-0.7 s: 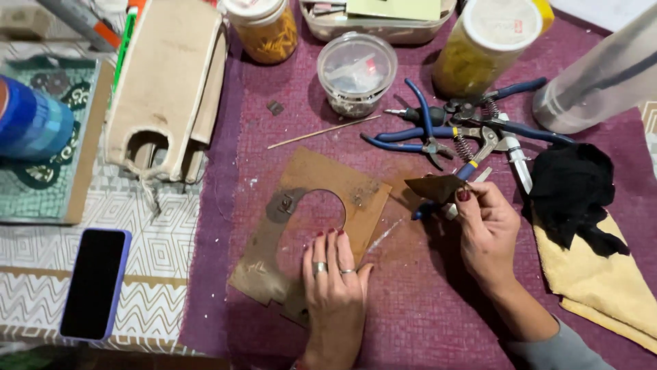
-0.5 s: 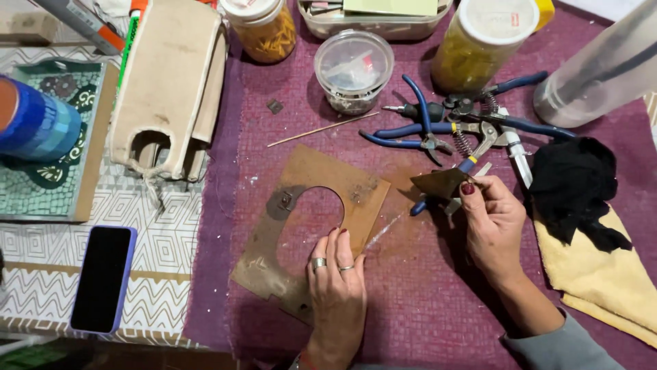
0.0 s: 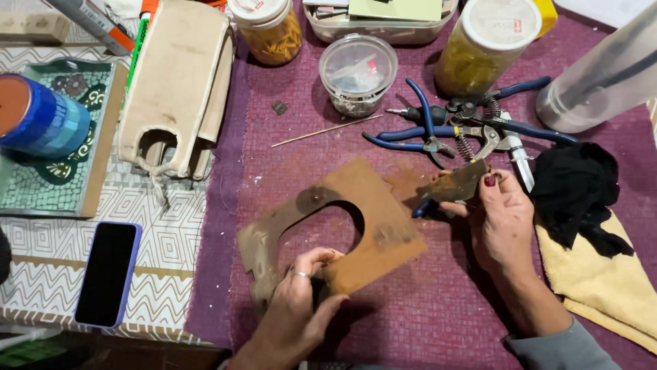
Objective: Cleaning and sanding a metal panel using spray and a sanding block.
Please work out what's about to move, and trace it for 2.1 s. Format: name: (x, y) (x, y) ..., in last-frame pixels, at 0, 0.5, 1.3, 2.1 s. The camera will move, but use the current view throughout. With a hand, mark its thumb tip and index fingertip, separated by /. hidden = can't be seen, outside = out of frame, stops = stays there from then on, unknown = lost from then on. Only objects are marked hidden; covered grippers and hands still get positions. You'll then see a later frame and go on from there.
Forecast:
rusty metal panel with oval hole: (326, 234) (319, 253) (301, 214) (299, 213)
dark folded sandpaper piece: (455, 184) (441, 193) (372, 247) (367, 258)
left hand: (342, 302)/(331, 254) (318, 325)/(326, 280) (278, 236)/(303, 224) (307, 200)/(294, 176)
right hand: (488, 177)/(475, 176) (465, 186)/(456, 179) (384, 257)/(376, 249) (383, 270)/(376, 264)

